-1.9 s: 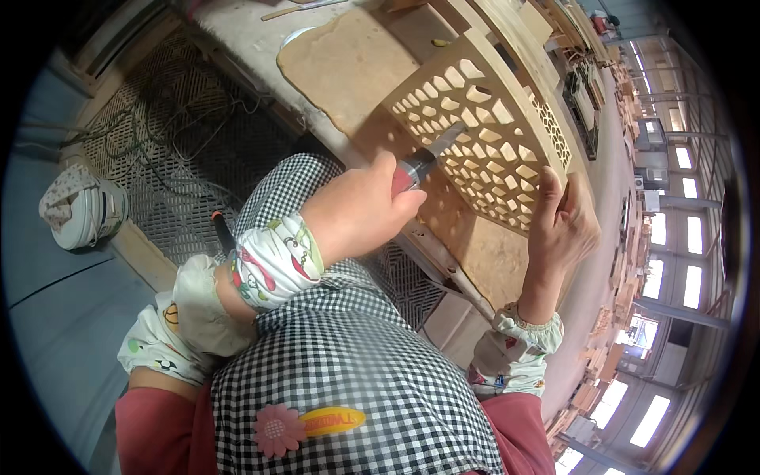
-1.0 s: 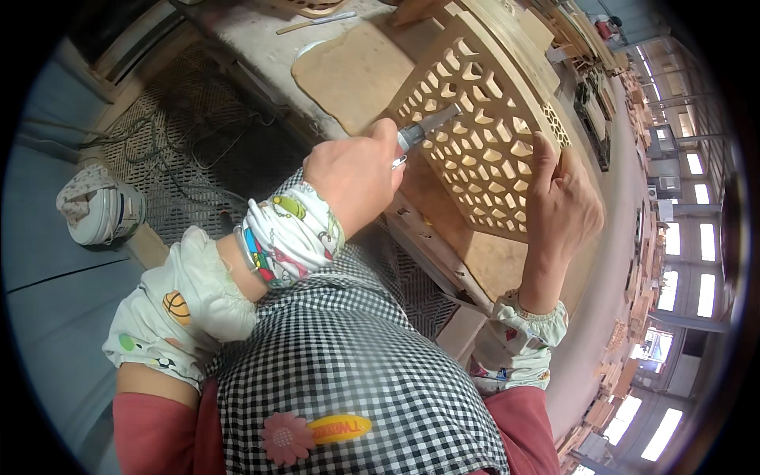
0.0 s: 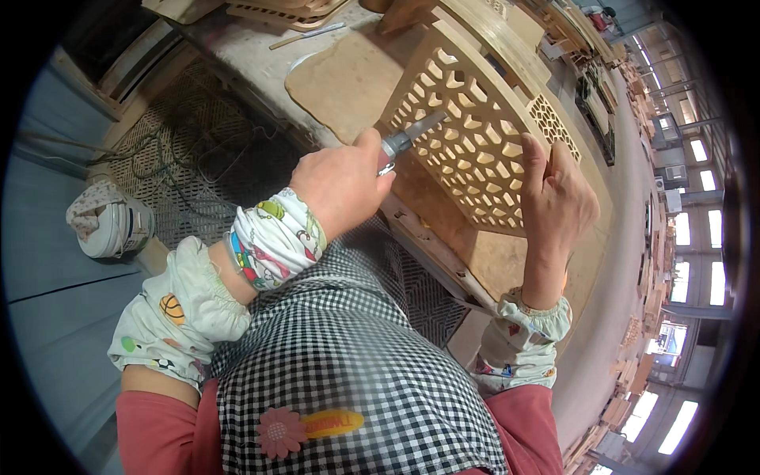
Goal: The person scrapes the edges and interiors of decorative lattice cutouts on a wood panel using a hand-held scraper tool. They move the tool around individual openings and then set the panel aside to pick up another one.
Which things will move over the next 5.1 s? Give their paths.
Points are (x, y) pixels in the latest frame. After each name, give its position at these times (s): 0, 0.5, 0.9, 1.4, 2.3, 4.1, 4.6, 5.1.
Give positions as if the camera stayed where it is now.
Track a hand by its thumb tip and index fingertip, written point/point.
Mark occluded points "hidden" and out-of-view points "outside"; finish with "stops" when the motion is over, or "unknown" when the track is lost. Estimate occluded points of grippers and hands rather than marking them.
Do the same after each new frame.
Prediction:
red and black scraper tool: (378, 154) (389, 164) (382, 184) (402, 183) (371, 195) (373, 196) (386, 154) (386, 158)
left hand: (386, 175)/(363, 158) (407, 165)/(392, 180) (405, 181)/(391, 196) (412, 195)/(384, 185) (390, 183)/(375, 203) (385, 209)/(359, 193) (392, 173)/(371, 153) (392, 180)/(369, 158)
right hand: (524, 136)/(548, 180) (526, 149)/(551, 188) (536, 149)/(555, 187) (539, 154)/(553, 185) (539, 153)/(556, 191) (533, 147)/(551, 187) (520, 139)/(546, 184) (518, 137)/(544, 180)

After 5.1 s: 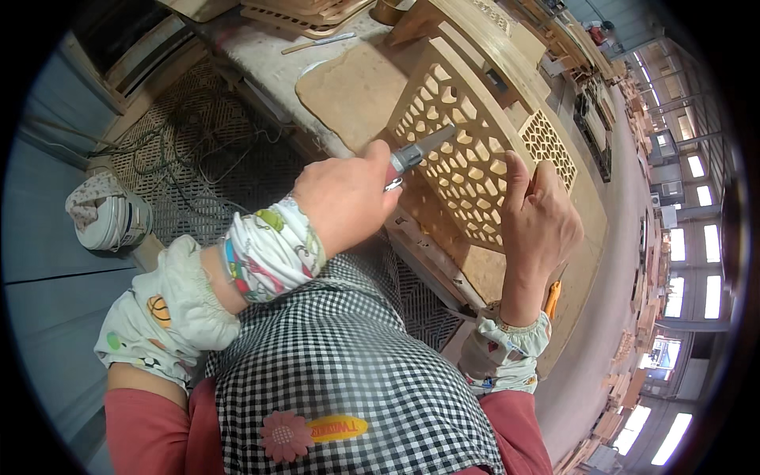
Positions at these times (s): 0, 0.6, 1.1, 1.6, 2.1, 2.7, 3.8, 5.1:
red and black scraper tool: (385, 171) (358, 192) (373, 165) (390, 162) (383, 168) (401, 183) (388, 186) (320, 202)
left hand: (389, 192)/(369, 169) (369, 206)/(342, 185) (378, 184)/(356, 163) (398, 182)/(377, 162) (390, 187)/(368, 166) (409, 202)/(382, 187) (398, 197)/(384, 189) (322, 233)/(319, 191)
right hand: (510, 156)/(533, 197) (509, 157)/(533, 199) (504, 163)/(529, 203) (508, 158)/(531, 199) (507, 162)/(531, 200) (510, 174)/(534, 210) (510, 181)/(529, 208) (521, 171)/(539, 206)

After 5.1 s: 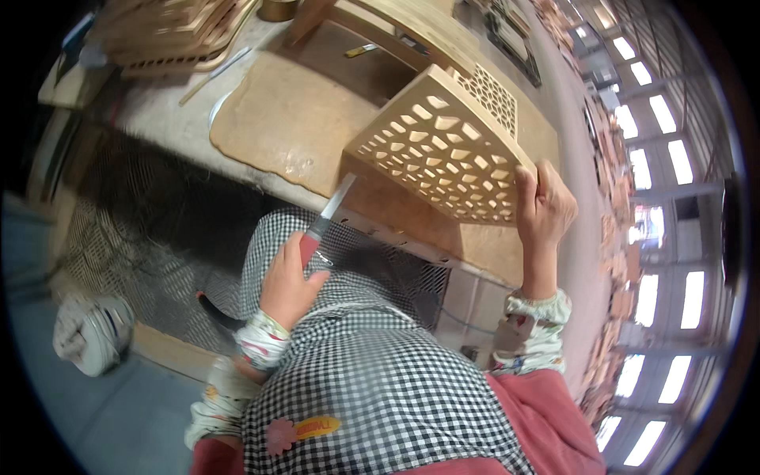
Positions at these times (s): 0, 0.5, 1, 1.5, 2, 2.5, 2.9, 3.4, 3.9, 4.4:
wooden lattice panel: (442, 152) (449, 148) (456, 150) (457, 156) (456, 153) stops
red and black scraper tool: (308, 246) (272, 237) (133, 256) (105, 303) (339, 230) (353, 221) (370, 215) (377, 208) (366, 252) (377, 234)
left hand: (324, 275)/(301, 235) (280, 252)/(255, 226) (141, 259)/(132, 263) (107, 299)/(115, 305) (359, 234)/(346, 232) (371, 215)/(359, 230) (387, 191)/(374, 219) (390, 192)/(380, 218) (375, 237)/(367, 264) (389, 221)/(377, 247)

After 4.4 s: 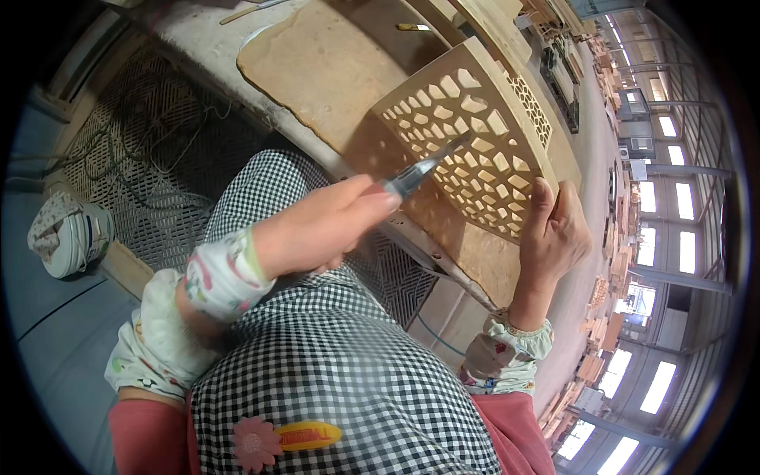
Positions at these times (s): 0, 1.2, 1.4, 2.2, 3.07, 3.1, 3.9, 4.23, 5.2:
wooden lattice panel: (473, 145) (472, 146) (472, 144) (476, 144) (489, 153) (489, 153) (485, 160) (481, 159) (474, 152)
red and black scraper tool: (373, 207) (359, 220) (362, 205) (414, 167) (398, 144) (402, 144) (396, 152) stops
left hand: (389, 195)/(369, 221) (377, 214)/(362, 235) (377, 215)/(353, 212) (425, 183)/(389, 153) (405, 165)/(375, 142) (408, 162)/(377, 139) (398, 170)/(371, 145) (395, 174)/(370, 150) (398, 179)/(366, 150)
right hand: (534, 174)/(550, 213) (530, 174)/(549, 215) (530, 175)/(548, 214) (533, 169)/(549, 211) (539, 157)/(550, 195) (539, 157)/(550, 196) (536, 162)/(546, 203) (532, 162)/(544, 198) (527, 165)/(542, 204)

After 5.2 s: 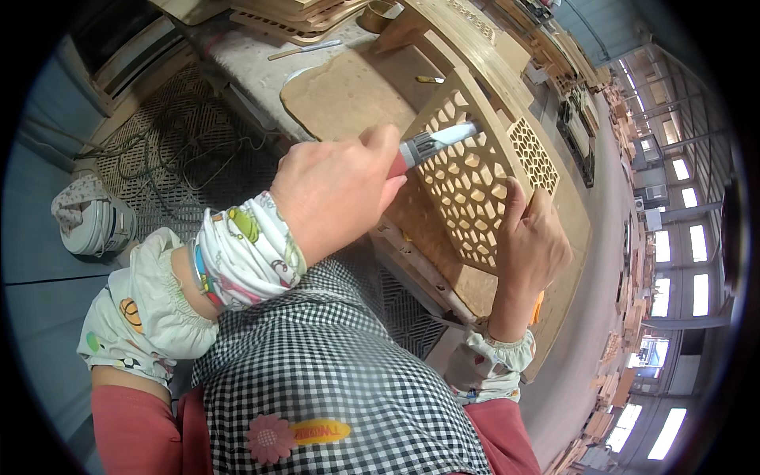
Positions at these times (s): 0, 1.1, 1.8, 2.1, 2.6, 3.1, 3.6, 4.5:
red and black scraper tool: (394, 164) (394, 170) (388, 211) (383, 202) (380, 220) (378, 221) (358, 233) (418, 162)
left hand: (395, 185)/(370, 157) (400, 187)/(371, 166) (423, 184)/(403, 216) (413, 173)/(394, 202) (409, 180)/(400, 214) (406, 183)/(397, 213) (382, 209)/(370, 229) (418, 178)/(397, 154)
right hand: (511, 182)/(528, 219) (512, 182)/(529, 219) (512, 187)/(530, 224) (514, 183)/(531, 220) (509, 199)/(529, 232) (512, 196)/(528, 229) (516, 191)/(529, 225) (511, 186)/(528, 221)

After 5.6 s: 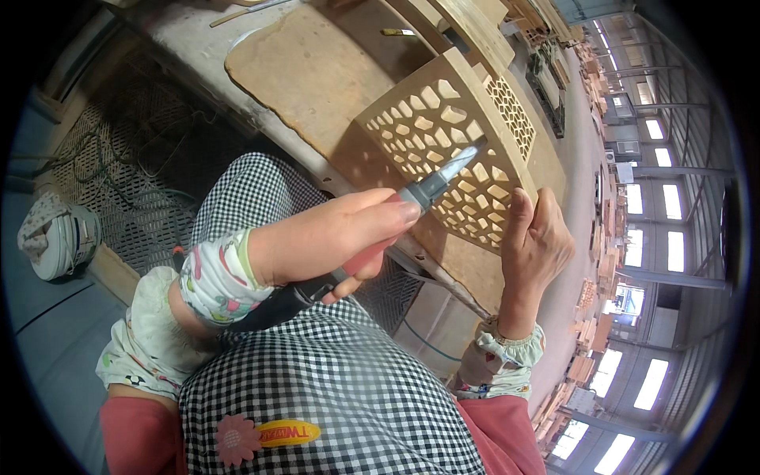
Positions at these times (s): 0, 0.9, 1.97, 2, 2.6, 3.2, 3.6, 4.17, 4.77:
red and black scraper tool: (373, 237) (335, 239) (371, 204) (370, 205) (337, 220) (331, 220) (333, 227) (313, 242) (338, 212)
left hand: (408, 204)/(393, 237) (352, 245)/(338, 250) (379, 219)/(346, 200) (377, 220)/(344, 202) (348, 234)/(327, 220) (362, 189)/(347, 218) (363, 191)/(354, 225) (338, 212)/(329, 241) (358, 177)/(350, 212)
right hand: (513, 186)/(532, 220) (521, 168)/(533, 195) (489, 229)/(485, 204) (490, 229)/(485, 205) (499, 227)/(492, 203) (500, 228)/(492, 207) (498, 231)/(491, 204) (507, 219)/(496, 183) (510, 221)/(496, 189)

